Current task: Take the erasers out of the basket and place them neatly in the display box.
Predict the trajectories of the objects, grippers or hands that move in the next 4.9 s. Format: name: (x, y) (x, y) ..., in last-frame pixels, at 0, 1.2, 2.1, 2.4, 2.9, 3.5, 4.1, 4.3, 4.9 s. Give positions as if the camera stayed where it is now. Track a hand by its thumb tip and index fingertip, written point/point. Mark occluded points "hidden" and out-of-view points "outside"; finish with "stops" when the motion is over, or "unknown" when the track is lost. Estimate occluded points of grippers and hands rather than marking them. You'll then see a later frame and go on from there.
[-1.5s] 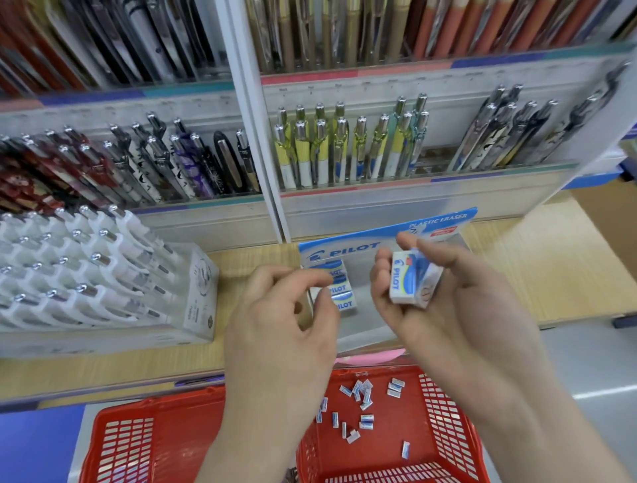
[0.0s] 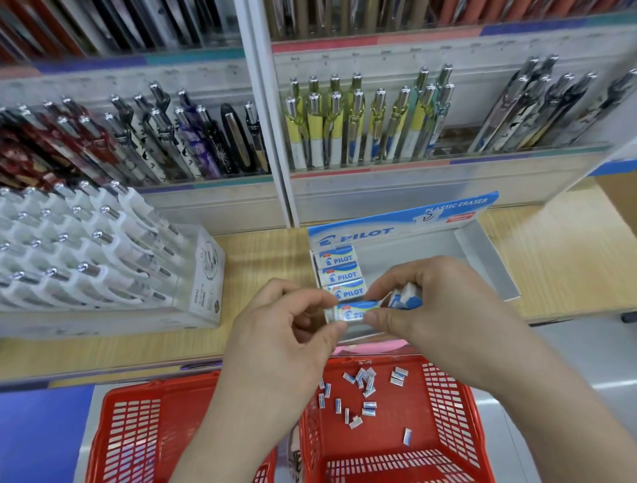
small blue and white Pilot eraser: (354, 312) hidden (348, 298) stops
small blue and white Pilot eraser: hidden (402, 284) (346, 323) (346, 324) (351, 321) (356, 316) stops
small blue and white Pilot eraser: hidden (435, 313) (392, 298) (390, 289) (400, 286) (395, 274) (376, 250) (374, 243) (377, 242)
left hand: (346, 322)/(348, 304) (428, 309)/(417, 273) (332, 313)/(328, 306) (333, 310)/(334, 303) (427, 327)/(410, 263) (380, 279)/(388, 236) (327, 263)/(326, 247) (327, 266)/(325, 247) (330, 256)/(346, 245)
right hand: (355, 310)/(364, 304) (419, 270)/(390, 254) (344, 305)/(369, 298) (349, 305)/(371, 297) (402, 274)/(383, 250) (405, 284)/(386, 262) (391, 245)/(397, 244) (390, 246)/(385, 238) (433, 262)/(435, 262)

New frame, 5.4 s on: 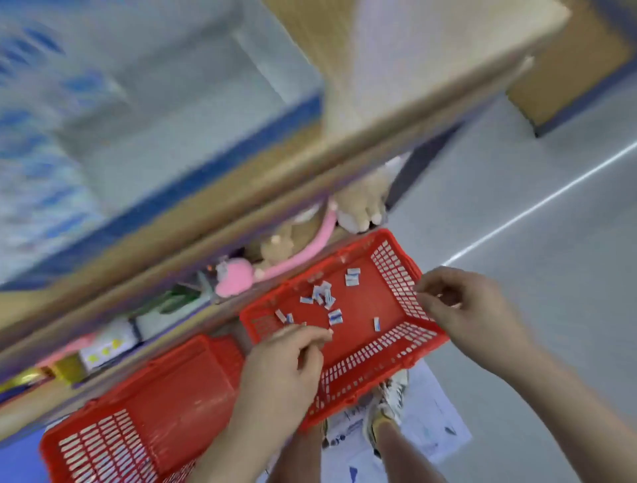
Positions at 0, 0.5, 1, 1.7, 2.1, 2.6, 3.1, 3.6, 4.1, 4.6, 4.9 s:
small blue and white Pilot eraser: hidden hidden hidden (374, 320) (447, 289) hidden hidden outside (13, 77) outside outside
left hand: (318, 345)/(336, 339) (319, 313)/(320, 292) (323, 315)/(320, 313) (404, 327)/(389, 318) (487, 295)/(465, 242) unknown
right hand: (418, 299)/(413, 298) (364, 303)/(359, 282) (349, 303)/(351, 293) (400, 302)/(391, 307) (494, 268)/(457, 266) unknown

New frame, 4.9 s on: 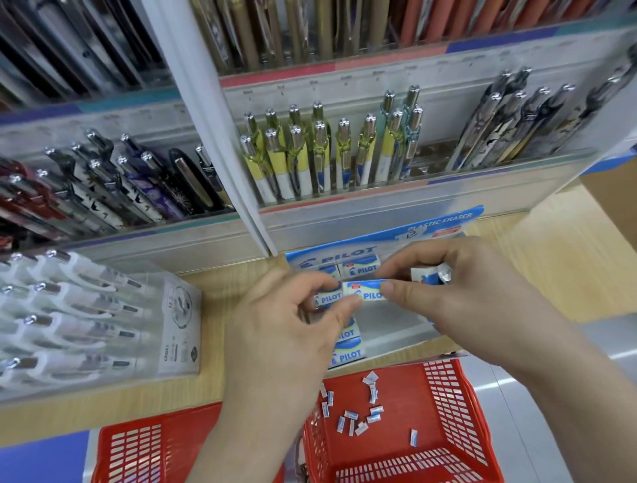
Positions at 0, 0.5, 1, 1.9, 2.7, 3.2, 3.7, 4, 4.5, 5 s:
small blue and white Pilot eraser: hidden hidden (407, 278) (389, 297) (369, 302) hidden hidden hidden (370, 301) (370, 301)
small blue and white Pilot eraser: hidden hidden hidden hidden hidden (420, 309) (403, 307) (402, 308) (381, 319) (376, 318)
left hand: (368, 296)/(347, 283) (332, 305)/(325, 280) (362, 317)/(357, 271) (337, 311)/(340, 294) (340, 310)/(332, 293) (463, 351)/(434, 259) (425, 349)/(407, 295) (387, 322)/(395, 281) (340, 321)/(336, 303) (349, 319)/(333, 304)
right hand: (375, 281)/(375, 283) (370, 269)/(377, 271) (355, 276)/(394, 260) (395, 293)/(402, 293) (375, 286)/(401, 292) (425, 300)/(397, 241) (401, 327)/(385, 301) (391, 331)/(391, 305) (385, 318)/(371, 296) (377, 322)/(400, 305)

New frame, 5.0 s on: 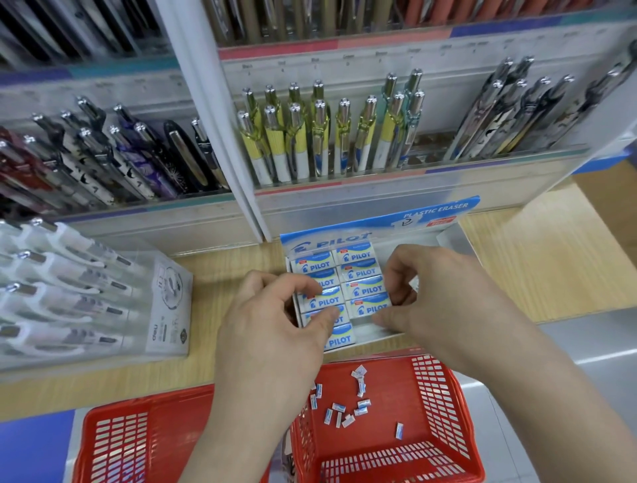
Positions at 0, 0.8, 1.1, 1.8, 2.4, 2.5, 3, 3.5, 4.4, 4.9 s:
small blue and white Pilot eraser: hidden (405, 278) (407, 285) (392, 314) (389, 325) (388, 325) (375, 329) stops
small blue and white Pilot eraser: hidden (470, 325) (498, 320) (456, 329) (459, 308) (450, 307) (445, 304) (438, 301) (399, 265) (395, 247)
left hand: (342, 306)/(326, 290) (416, 291)/(411, 286) (393, 292)/(411, 318) (396, 299)/(398, 283) (377, 320)/(388, 310) (370, 321)/(376, 315) (378, 316)/(369, 313) (442, 333)/(444, 271) (383, 271)/(378, 249) (304, 279)/(309, 245)
right hand: (369, 310)/(393, 294) (434, 258)/(394, 241) (421, 330)/(400, 282) (362, 343)/(367, 300) (384, 294)/(399, 317) (385, 292)/(400, 312) (364, 297)/(389, 304) (414, 291)/(423, 235) (409, 278)/(408, 260) (406, 252)/(403, 242)

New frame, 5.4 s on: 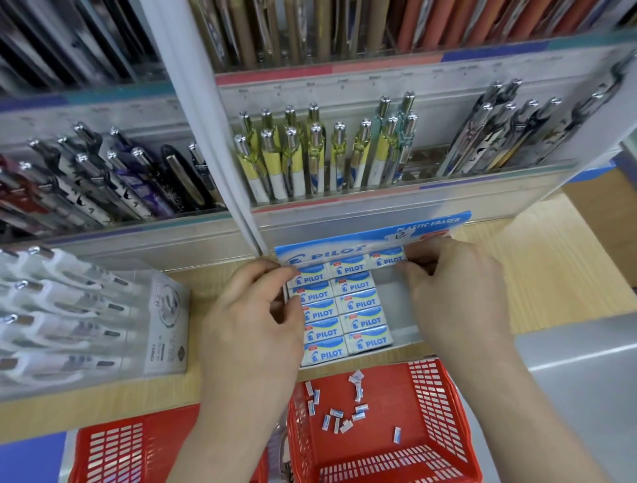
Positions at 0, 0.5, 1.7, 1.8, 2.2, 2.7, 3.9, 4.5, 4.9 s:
small blue and white Pilot eraser: hidden hidden hidden hidden hidden hidden (484, 447) (588, 409) (417, 291)
small blue and white Pilot eraser: hidden hidden hidden hidden hidden hidden (458, 442) (490, 398) (345, 307)
small blue and white Pilot eraser: hidden hidden hidden hidden hidden hidden hidden outside (495, 287)
left hand: (297, 292)/(306, 263) (369, 334)/(382, 317) (345, 431)/(344, 416) (341, 433)/(346, 421) (347, 418)/(348, 410) (358, 423)/(365, 418) (480, 451)/(486, 446) (581, 441)/(594, 398) (408, 309)/(409, 290)
right hand: (404, 261)/(397, 250) (505, 327)/(492, 317) (359, 400)/(357, 389) (362, 405)/(361, 398) (384, 400)/(382, 401) (389, 399)/(387, 398) (489, 441)/(476, 443) outside/(617, 409) (431, 298)/(436, 288)

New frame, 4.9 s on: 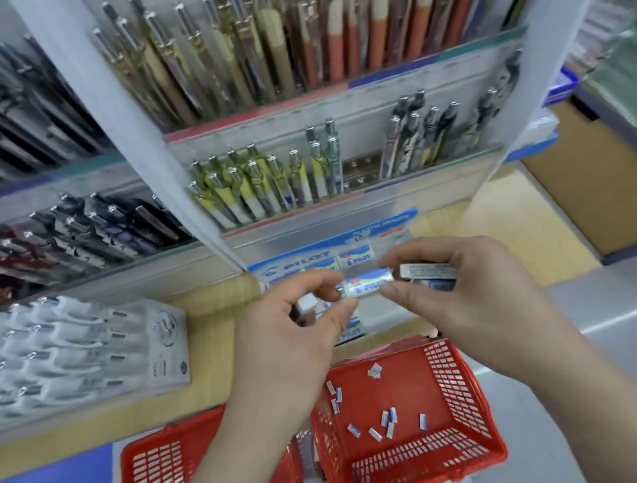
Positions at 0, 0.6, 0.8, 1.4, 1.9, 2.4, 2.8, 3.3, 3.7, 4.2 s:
small blue and white Pilot eraser: (367, 284) (360, 272) (360, 270) hidden hidden (366, 271) stops
small blue and white Pilot eraser: (305, 307) (328, 304) (336, 302) (360, 299) (377, 283) (374, 284) (361, 286) (376, 283) stops
small blue and white Pilot eraser: (428, 271) (388, 263) (387, 264) (410, 285) (408, 273) (421, 262) (398, 266) (424, 277) (410, 288) (420, 287)
small blue and white Pilot eraser: (438, 285) hidden hidden hidden hidden (426, 270) (403, 276) (444, 288) (464, 297) (461, 296)
left hand: (360, 301)/(355, 284) (357, 284)/(356, 271) (356, 282)/(355, 273) (384, 323)/(378, 246) (390, 311)/(382, 243) (375, 296)/(368, 274) (376, 290)/(367, 273) (376, 278)/(395, 256) (415, 305)/(421, 279) (412, 294)/(414, 304)
right hand: (378, 289)/(380, 279) (366, 259)/(369, 246) (363, 264)/(368, 256) (363, 291)/(364, 297) (376, 287)/(367, 281) (380, 272)/(388, 274) (370, 270)/(368, 258) (388, 297)/(396, 242) (405, 307)/(405, 284) (419, 315)/(397, 270)

